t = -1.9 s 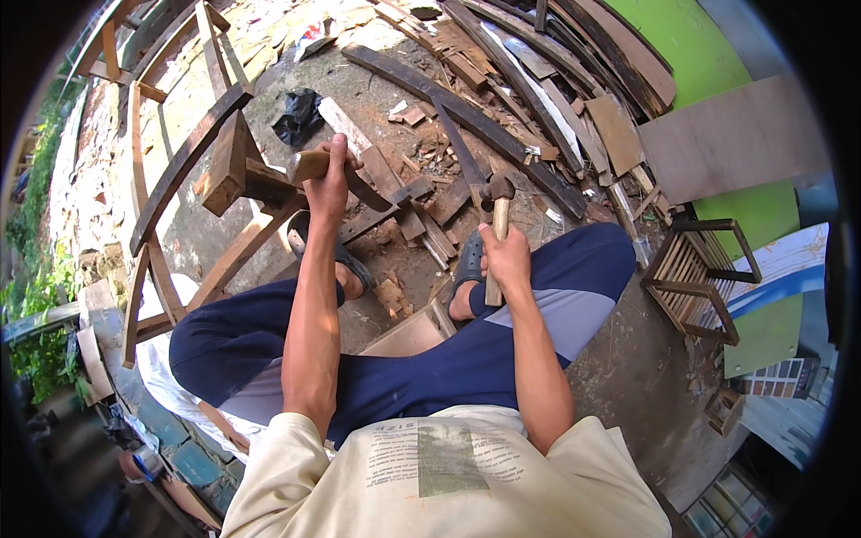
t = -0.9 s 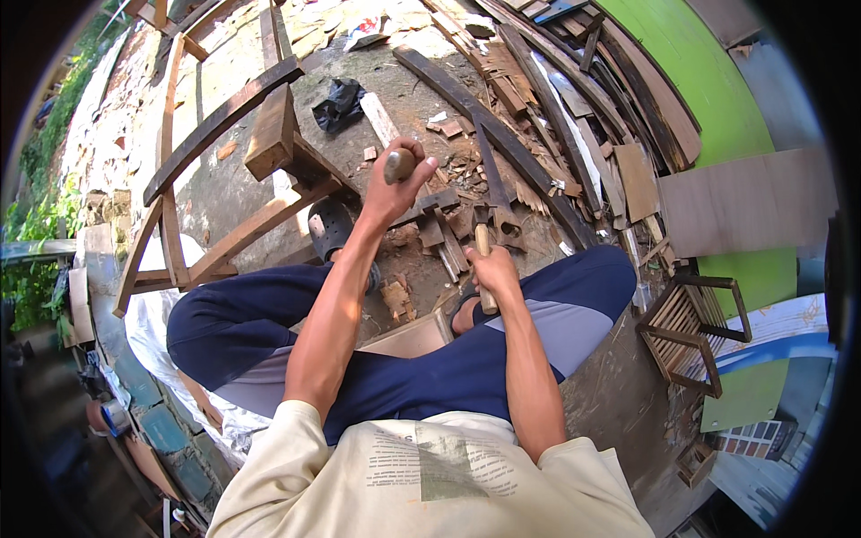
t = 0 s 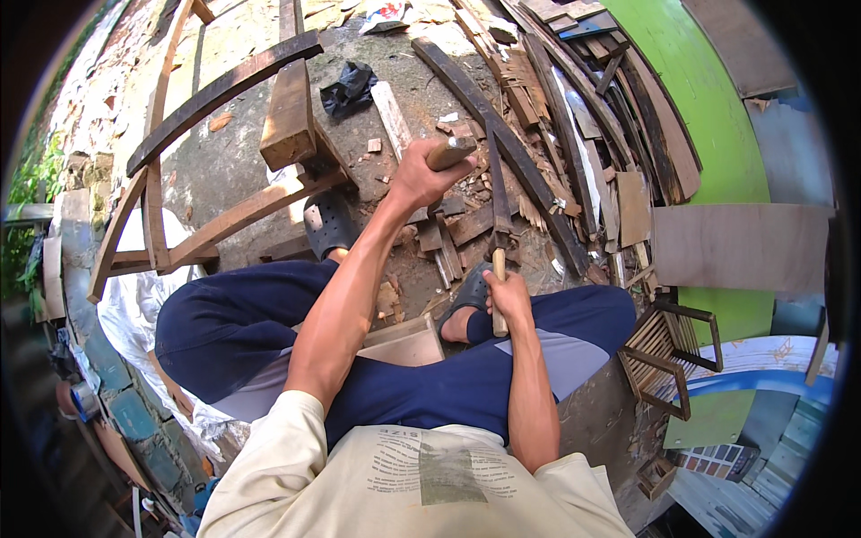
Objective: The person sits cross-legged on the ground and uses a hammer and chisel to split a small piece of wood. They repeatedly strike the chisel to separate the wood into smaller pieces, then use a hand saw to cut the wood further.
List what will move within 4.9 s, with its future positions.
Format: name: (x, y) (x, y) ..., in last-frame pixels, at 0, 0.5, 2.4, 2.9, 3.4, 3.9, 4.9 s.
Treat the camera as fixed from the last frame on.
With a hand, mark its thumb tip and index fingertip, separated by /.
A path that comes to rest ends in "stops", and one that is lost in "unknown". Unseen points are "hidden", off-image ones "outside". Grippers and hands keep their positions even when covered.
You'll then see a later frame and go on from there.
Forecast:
machete with wooden handle: (445, 156) (451, 162) (468, 185) (467, 177) (466, 182) (471, 190) (461, 193)
claw hammer with wooden handle: (499, 278) (497, 278) (525, 231) (562, 231) (525, 242) (552, 253) (525, 261)
left hand: (476, 164)/(459, 173) (478, 174)/(462, 180) (479, 201)/(475, 194) (478, 198)/(469, 194) (479, 200)/(471, 195) (481, 211)/(482, 198) (477, 207)/(474, 197)
right hand: (484, 272)/(488, 286) (483, 274)/(488, 286) (503, 241)/(516, 246) (520, 228)/(525, 235) (506, 248)/(515, 258) (515, 250)/(521, 239) (508, 261)/(512, 272)

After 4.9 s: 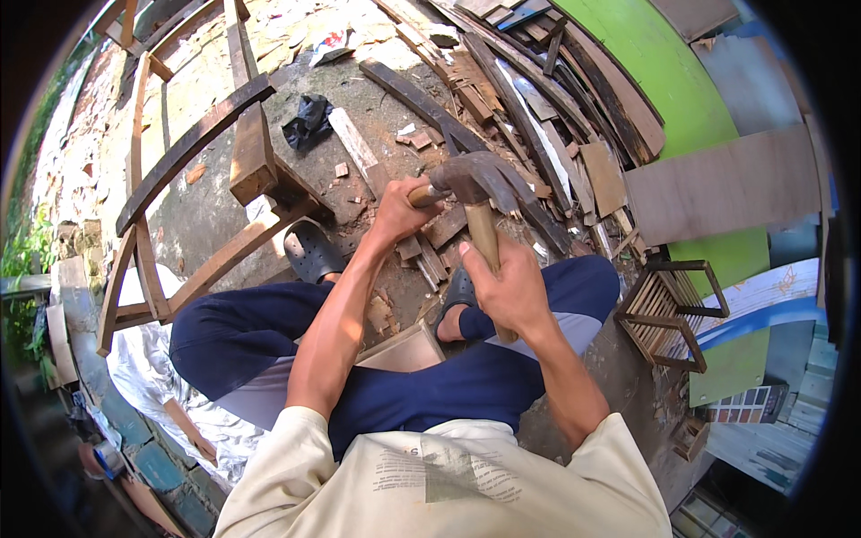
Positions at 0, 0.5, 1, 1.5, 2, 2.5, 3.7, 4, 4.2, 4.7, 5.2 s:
machete with wooden handle: (422, 196) (425, 197) (428, 192) (479, 189) (362, 171) (384, 192) (408, 173) (407, 190) (410, 201) (357, 233) (371, 235)
claw hammer with wooden handle: (484, 242) (478, 241) (501, 240) (519, 264) (513, 290) (492, 277) (497, 280) (501, 277) (497, 279) (466, 227) (456, 265)
left hand: (440, 206)/(435, 197) (444, 208)/(437, 199) (442, 199)/(438, 195) (490, 203)/(485, 191) (354, 137)/(352, 157) (394, 165)/(389, 181) (440, 173)/(426, 185) (433, 189)/(418, 198) (434, 197)/(419, 206) (373, 177)/(363, 197) (397, 181)/(381, 208)
right hand: (466, 245)/(475, 255) (462, 249)/(467, 251) (476, 240)/(482, 259) (501, 260)/(503, 277) (503, 277)/(502, 294) (480, 274)/(485, 292) (482, 275)/(485, 292) (485, 273)/(487, 292) (482, 273)/(485, 291) (461, 243)/(472, 246) (464, 272)/(461, 265)

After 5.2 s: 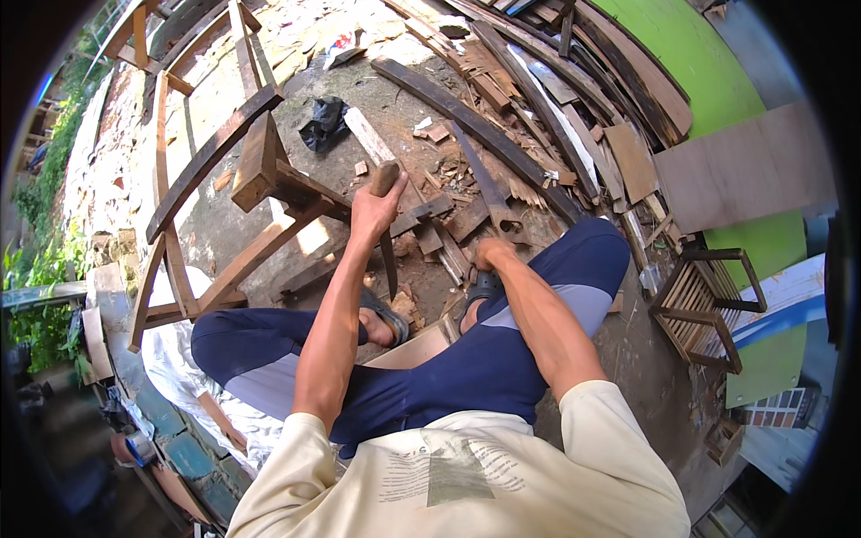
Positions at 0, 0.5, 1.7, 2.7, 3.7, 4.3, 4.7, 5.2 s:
machete with wooden handle: (383, 231) (460, 226) (455, 264) (456, 262) (455, 260) (455, 261) (453, 262) (462, 289)
claw hammer with wooden handle: (480, 258) hidden (509, 251) stops
dark notched wooden beam: (374, 238) (374, 238) (379, 242) (366, 224) (363, 223) (368, 222) (360, 233) (359, 237)
left hand: (405, 176)/(393, 204) (448, 206)/(461, 228) (421, 222)/(429, 221) (409, 199)/(417, 199) (416, 207)/(415, 201) (411, 201)/(407, 197) (407, 198)/(399, 202) (401, 249)/(393, 223)
right hand: (487, 266)/(485, 259) (468, 241)/(463, 213) (463, 264)/(475, 254) (463, 257)/(474, 253) (464, 255)/(476, 247) (464, 253)/(477, 247) (463, 251)/(478, 246) (489, 299)/(496, 299)

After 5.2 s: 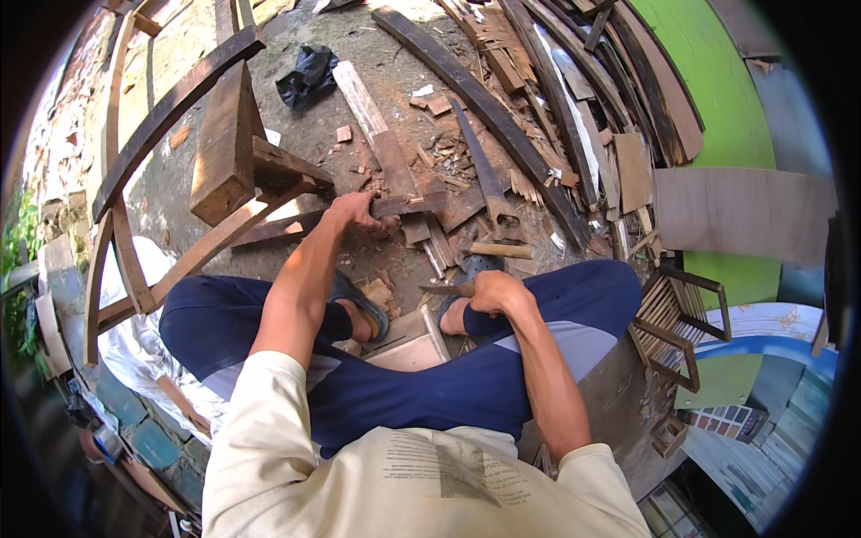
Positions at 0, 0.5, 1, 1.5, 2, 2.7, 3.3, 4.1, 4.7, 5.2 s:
machete with wooden handle: (451, 289) (486, 187) (432, 191) (451, 177) (474, 160) (430, 203) (493, 143) (429, 196) (423, 201) (430, 173)
dark notched wooden beam: (336, 217) (348, 210) (350, 207) (346, 210) (353, 208) (349, 204) (348, 217) stops
left hand: (381, 231)/(373, 198) (393, 213)/(376, 179) (393, 211)/(372, 182) (391, 216)/(370, 188) (390, 216)/(370, 188) (380, 214)/(345, 192) (384, 214)/(347, 200) stops
right hand: (480, 304)/(485, 303) (509, 274)/(522, 246) (428, 224)/(432, 233) (435, 216)/(435, 227) (445, 205)/(445, 215) (416, 231)/(419, 238) (449, 192)/(451, 204) (420, 222)/(425, 229) (412, 235)/(418, 240) (415, 220)/(422, 237)

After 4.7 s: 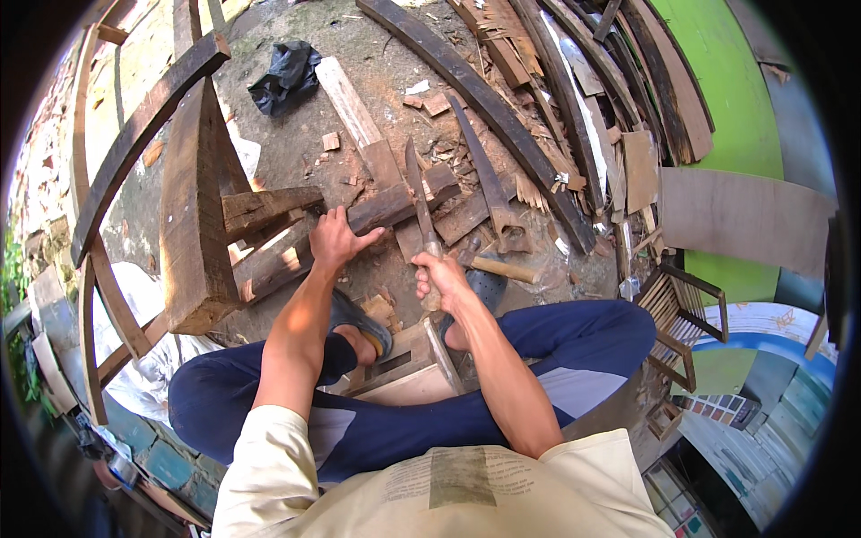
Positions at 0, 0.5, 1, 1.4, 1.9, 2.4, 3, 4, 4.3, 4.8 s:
machete with wooden handle: (424, 218) (432, 192) (435, 184) (428, 215) (432, 224) (453, 192) (510, 199) (486, 239) (481, 240) (466, 209)
dark notched wooden beam: (343, 229) (343, 231) (344, 230) (346, 228) (346, 227) (345, 228) (353, 236) (350, 239) (351, 244) (342, 235)
left hand: (381, 232)/(341, 215) (382, 235)/(342, 218) (382, 234)/(343, 216) (382, 235)/(344, 218) (384, 234)/(347, 216) (383, 236)/(346, 217) (390, 238)/(354, 204) (426, 229)/(421, 212) (421, 241)/(397, 201) (383, 234)/(350, 199)
right hand: (413, 257)/(419, 261) (417, 247)/(425, 262) (426, 250)/(433, 250) (430, 260)/(440, 258) (431, 264)/(438, 264) (432, 258)/(438, 257) (499, 264)/(516, 262) (481, 284)/(493, 278) (475, 281)/(488, 278) (465, 260)/(473, 266)

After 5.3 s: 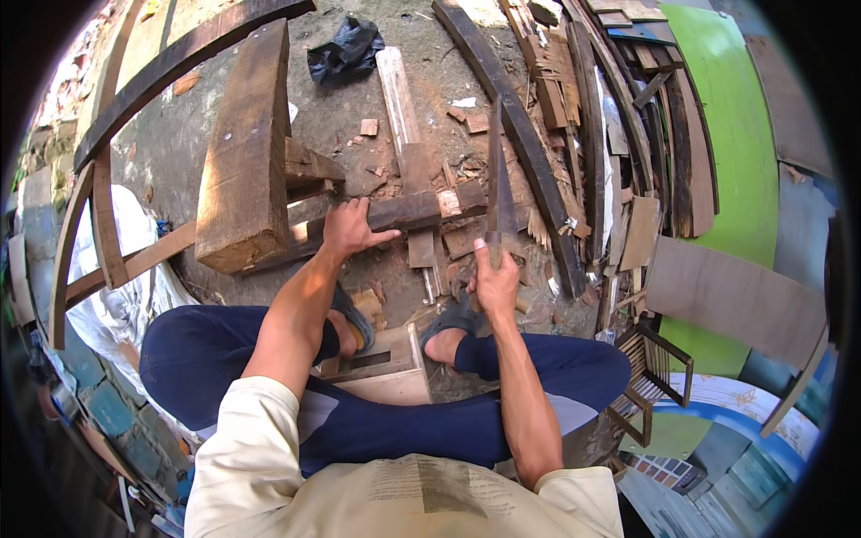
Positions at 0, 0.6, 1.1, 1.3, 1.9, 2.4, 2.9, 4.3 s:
machete with wooden handle: (495, 195) (472, 214) (474, 219) (486, 221) (520, 204) (522, 220) (446, 239) (452, 234)
right hand: (477, 241)/(475, 257) (462, 251)/(464, 261) (456, 260)/(455, 266) (460, 256)/(462, 262) (478, 254)/(475, 262) (467, 261)/(468, 268) (437, 267)/(436, 277) (435, 273)/(438, 279)

